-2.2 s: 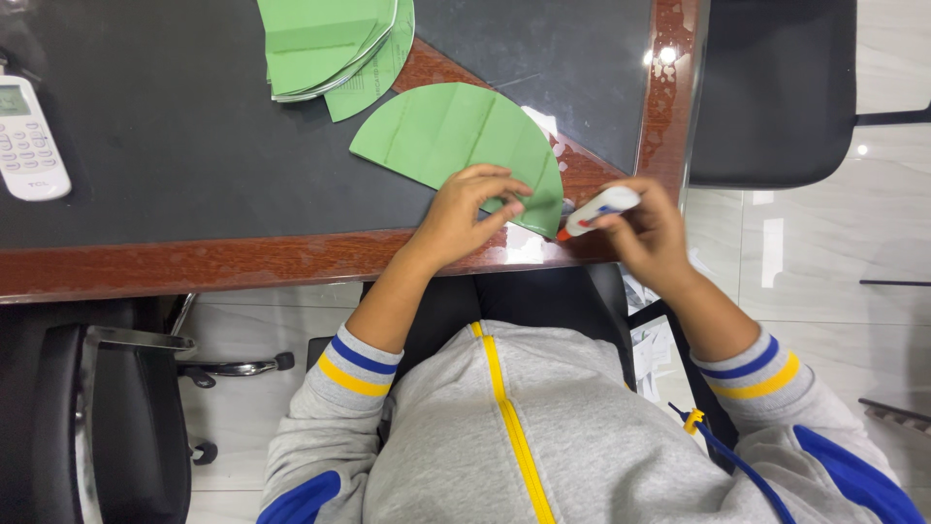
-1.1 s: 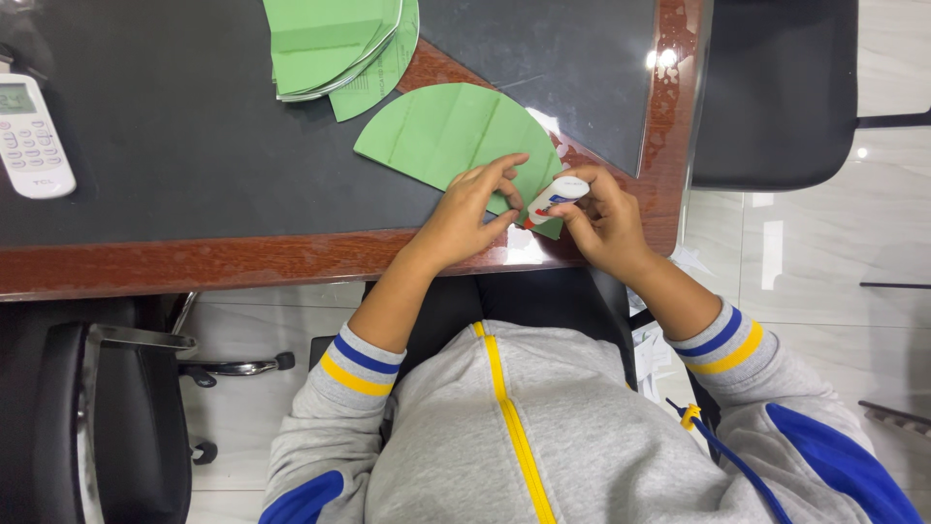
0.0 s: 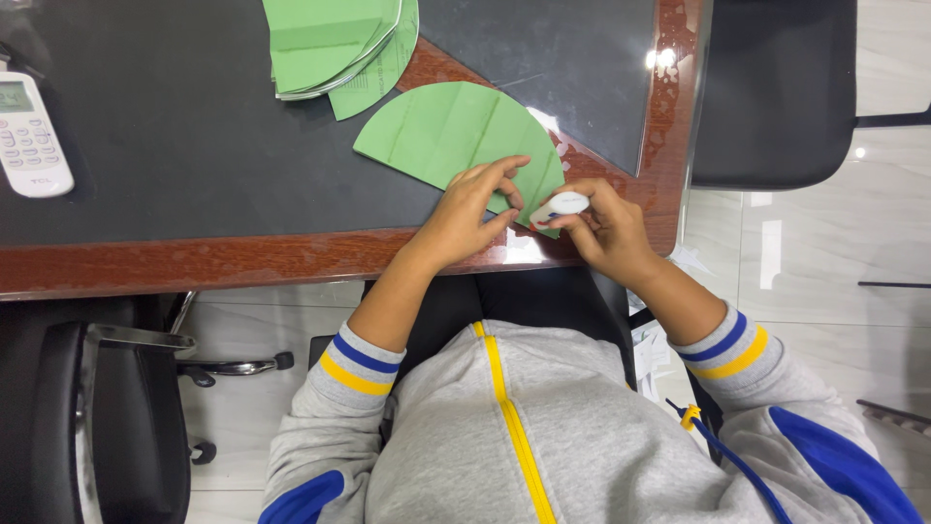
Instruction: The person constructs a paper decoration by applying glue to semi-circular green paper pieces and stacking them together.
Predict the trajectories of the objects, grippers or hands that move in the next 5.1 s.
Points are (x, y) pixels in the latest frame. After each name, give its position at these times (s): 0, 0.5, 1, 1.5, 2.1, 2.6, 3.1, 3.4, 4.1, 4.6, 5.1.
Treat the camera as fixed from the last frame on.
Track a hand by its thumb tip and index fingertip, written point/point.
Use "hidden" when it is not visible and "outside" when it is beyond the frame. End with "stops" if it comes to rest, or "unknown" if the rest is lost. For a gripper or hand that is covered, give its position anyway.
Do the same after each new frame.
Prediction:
green semicircular honeycomb paper decoration: (464, 144) (463, 144) (480, 157) (450, 157) (477, 160) stops
white glue bottle with orange nozzle: (560, 208) (591, 214) (669, 138) (685, 133) (592, 161) (580, 211) (581, 210) (578, 214) (575, 223) (576, 242) (579, 229)
left hand: (516, 215)/(528, 158) (516, 214)/(527, 157) (504, 166)/(507, 76) (464, 147)/(444, 111) (509, 208)/(512, 181) (511, 232)/(516, 189) (514, 250)/(517, 196) (521, 236)/(518, 196) stops
right hand: (555, 218)/(563, 195) (588, 221)/(596, 197) (700, 133)/(667, 136) (721, 123)/(684, 126) (593, 168)/(602, 144) (576, 217)/(590, 200) (577, 215)/(590, 198) (571, 220)/(588, 204) (564, 231)/(580, 213) (565, 253)/(580, 232) (573, 236)/(589, 218)

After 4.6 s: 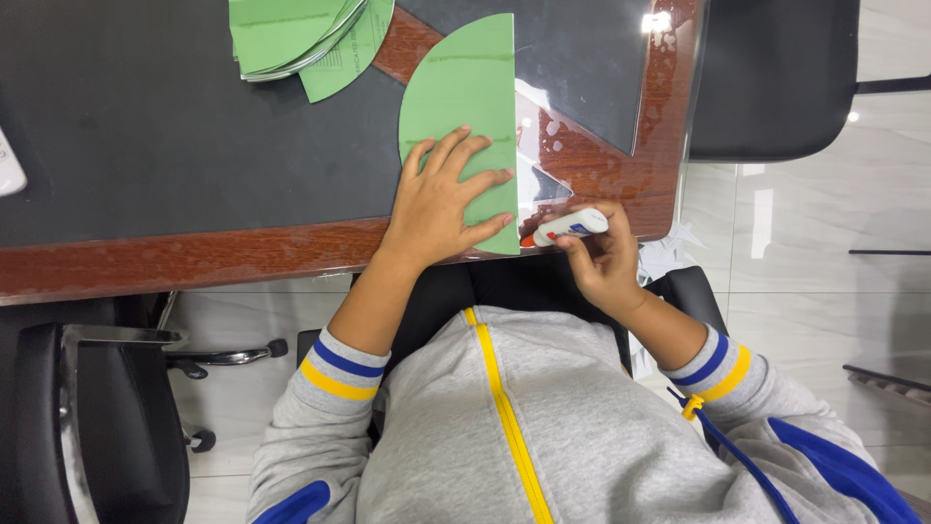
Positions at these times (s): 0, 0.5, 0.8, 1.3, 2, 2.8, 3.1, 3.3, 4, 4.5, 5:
white glue bottle with orange nozzle: (570, 226) (574, 211) (568, 223) (582, 212) (571, 222) (555, 233) (555, 231) (557, 239) (561, 244) (582, 219) (562, 224)
left hand: (510, 220)/(505, 181) (510, 219)/(505, 178) (510, 219)/(505, 179) (507, 220)/(503, 187) (497, 273)/(498, 210) (489, 251)/(474, 242) (488, 252)/(475, 243) (488, 252)/(475, 243) (491, 255)/(477, 239) (494, 262)/(475, 243) (486, 236)/(479, 226)
right hand: (559, 237)/(575, 215) (568, 219)/(584, 200) (562, 231)/(577, 211) (579, 220)/(591, 200) (567, 229)/(577, 210) (546, 243)/(560, 220) (547, 241)/(560, 218) (547, 247)/(561, 224) (552, 255)/(566, 231) (579, 227)/(593, 207) (553, 234)/(568, 213)

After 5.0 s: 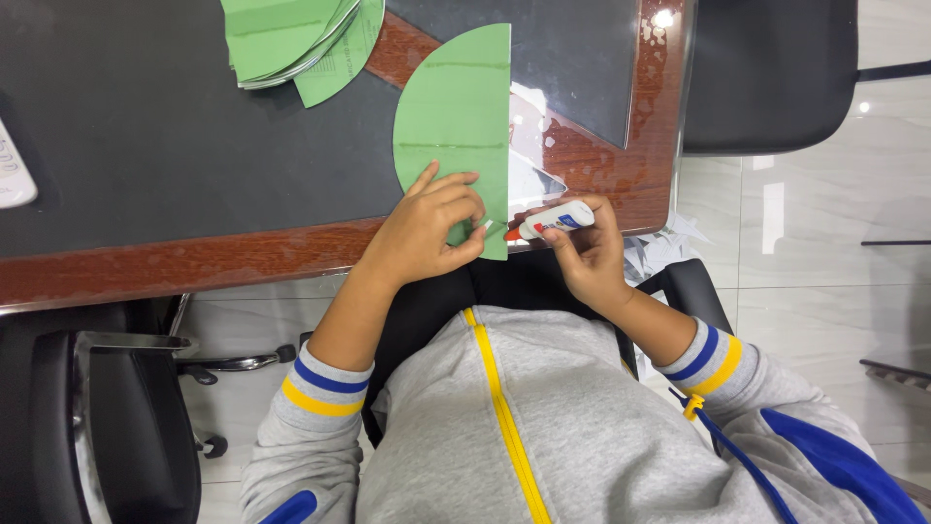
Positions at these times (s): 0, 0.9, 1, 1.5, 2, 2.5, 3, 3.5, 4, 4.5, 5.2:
green semicircular honeycomb paper decoration: (458, 140) (456, 139) (457, 140) (451, 147) (439, 137) (434, 119) stops
white glue bottle with orange nozzle: (556, 220) (545, 232) (548, 227) (554, 180) (526, 145) (536, 187) (524, 193) (520, 202) (517, 211) (529, 207) (592, 122)
left hand: (480, 235)/(472, 226) (478, 232)/(472, 225) (477, 228)/(472, 220) (466, 195)/(459, 193) (462, 203)/(453, 200) (456, 193)/(445, 189) unknown
right hand: (547, 230)/(561, 209) (540, 240)/(554, 219) (545, 235)/(560, 213) (571, 177)/(560, 173) (549, 143)/(530, 140) (541, 201)/(556, 177) (528, 205)/(542, 183) (523, 212)/(536, 188) (522, 218)/(530, 197) (538, 218)/(549, 194) (618, 119)/(595, 116)

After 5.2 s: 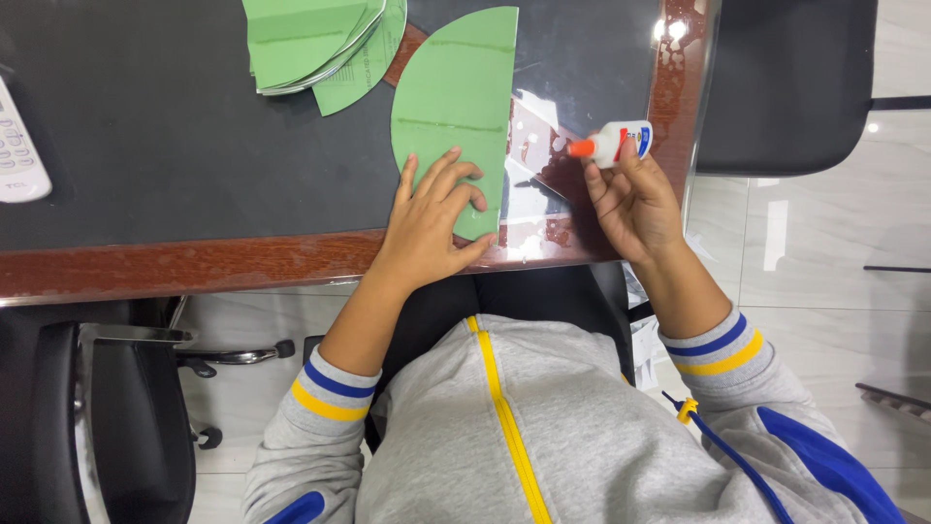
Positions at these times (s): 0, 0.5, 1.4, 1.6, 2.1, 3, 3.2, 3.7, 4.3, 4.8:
green semicircular honeycomb paper decoration: (455, 125) (460, 126) (453, 145) (456, 154) (456, 154) (463, 189) (466, 185) (399, 73) (415, 88) (418, 71)
white glue bottle with orange nozzle: (617, 144) (632, 122) (600, 114) stops
left hand: (489, 238)/(475, 212) (442, 155)/(399, 126) (406, 88)/(415, 64) (403, 74)/(403, 67) (270, 8)/(239, 1) (503, 277)/(483, 238) (513, 279)/(498, 234) (438, 167)/(381, 126) (419, 115)/(402, 61) (369, 90)/(382, 54)
right hand: (633, 139)/(611, 134) (625, 126)/(642, 99) (595, 152)/(661, 75) (607, 152)/(682, 80) (580, 183)/(579, 180) (452, 168)/(432, 103) (453, 158)/(446, 117) (430, 59)/(421, 13) (441, 148)/(436, 78) (462, 102)/(460, 39)

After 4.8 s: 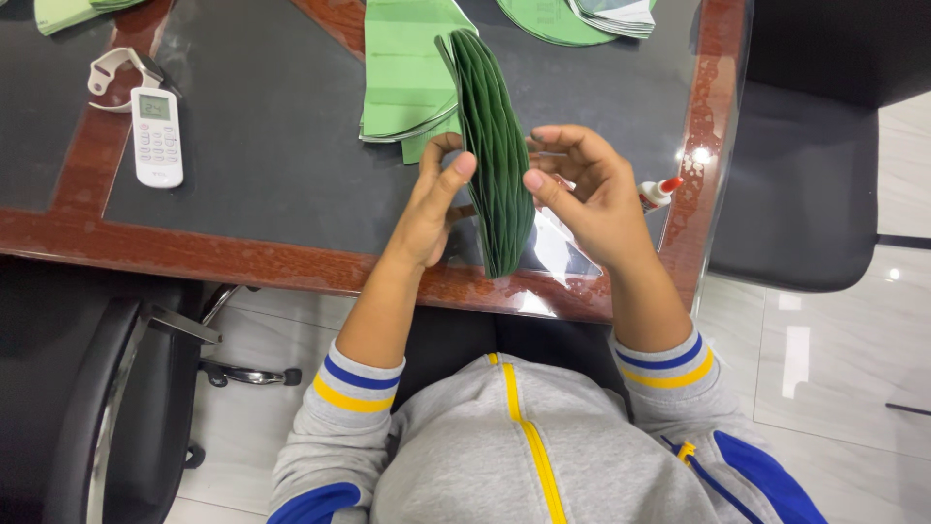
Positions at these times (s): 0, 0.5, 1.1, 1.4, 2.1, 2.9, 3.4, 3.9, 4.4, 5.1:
green semicircular honeycomb paper decoration: (493, 154) (484, 151) (475, 152) (473, 145) (474, 155) (496, 178) (499, 181) (506, 196) (499, 184) (498, 200)
left hand: (461, 161)/(463, 138) (405, 136)/(462, 119) (350, 128)/(417, 102) (342, 135)/(411, 108) (349, 149)/(408, 120) (381, 272)/(426, 182) (378, 278)/(444, 161) (399, 312)/(445, 161) (394, 280)/(450, 167) (449, 160)/(439, 136)
right hand: (530, 180)/(535, 137) (561, 144)/(561, 114) (590, 134)/(586, 105) (591, 141)/(584, 114) (584, 152)/(580, 125) (606, 173)/(608, 142) (607, 173)/(606, 145) (608, 178)/(602, 165) (599, 179)/(600, 150) (540, 224)/(575, 156)

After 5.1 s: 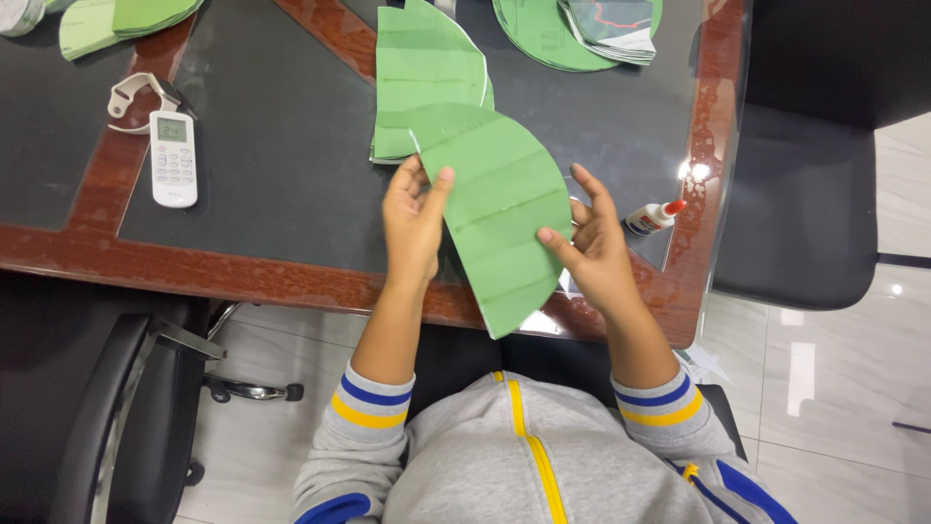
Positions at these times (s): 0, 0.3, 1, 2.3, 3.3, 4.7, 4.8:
green semicircular honeycomb paper decoration: (499, 211) (495, 220) (493, 233) (539, 255) (504, 249) (512, 245) (513, 245)
white glue bottle with orange nozzle: (650, 220) (650, 220) (650, 220) (650, 220) (587, 209) (451, 234) (453, 237)
left hand: (450, 172)/(441, 148) (438, 173)/(430, 153) (418, 260)/(410, 238) (509, 279)/(523, 266) (508, 304)/(528, 283) (455, 266)/(467, 255) (455, 267)/(468, 256)
right hand: (540, 234)/(574, 168) (543, 240)/(564, 182) (550, 214)/(535, 178) (592, 303)/(599, 300) (603, 231)/(616, 198) (503, 259)/(504, 228) (501, 262)/(501, 231)

